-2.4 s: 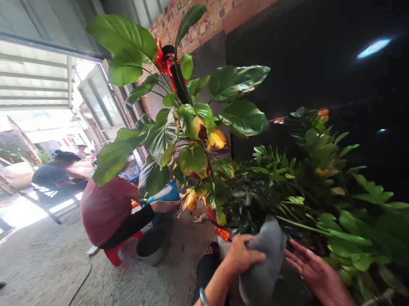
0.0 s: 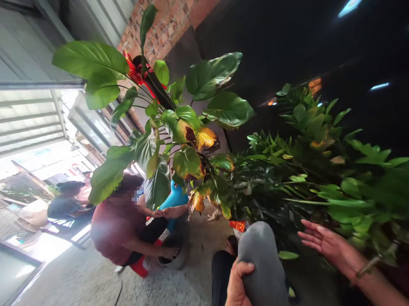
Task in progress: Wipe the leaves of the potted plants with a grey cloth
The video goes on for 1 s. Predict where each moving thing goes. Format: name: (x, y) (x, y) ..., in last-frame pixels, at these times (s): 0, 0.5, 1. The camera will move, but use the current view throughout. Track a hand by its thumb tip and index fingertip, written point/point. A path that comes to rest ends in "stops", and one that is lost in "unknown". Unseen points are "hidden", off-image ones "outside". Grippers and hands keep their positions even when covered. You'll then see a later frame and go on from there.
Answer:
grey cloth: (262, 263) (286, 263) (276, 253)
left hand: (249, 266)/(249, 260) (278, 279)/(265, 260) (252, 241)/(261, 239)

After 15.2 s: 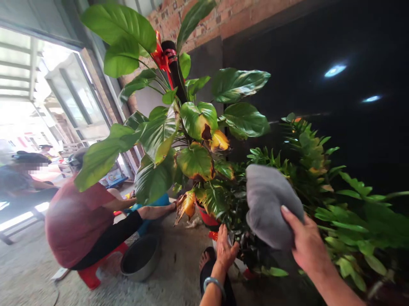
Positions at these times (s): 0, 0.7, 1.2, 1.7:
grey cloth: (272, 206) (280, 224) (281, 230) (280, 222)
right hand: (276, 209)/(270, 208) (285, 222)/(279, 220) (286, 227)/(280, 229) (283, 223)/(277, 226)

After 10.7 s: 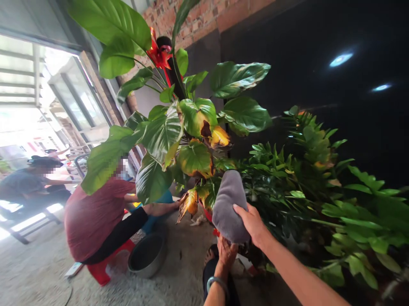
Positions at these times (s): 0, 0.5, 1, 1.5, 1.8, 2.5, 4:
grey cloth: (231, 207) (233, 221) (265, 218) (282, 210) (281, 270) (292, 280) (297, 305)
right hand: (234, 208)/(232, 210) (237, 220)/(233, 222) (268, 218)/(265, 219) (285, 213)/(285, 213) (287, 245)/(286, 247) (294, 271)/(293, 272) (312, 293)/(297, 290)

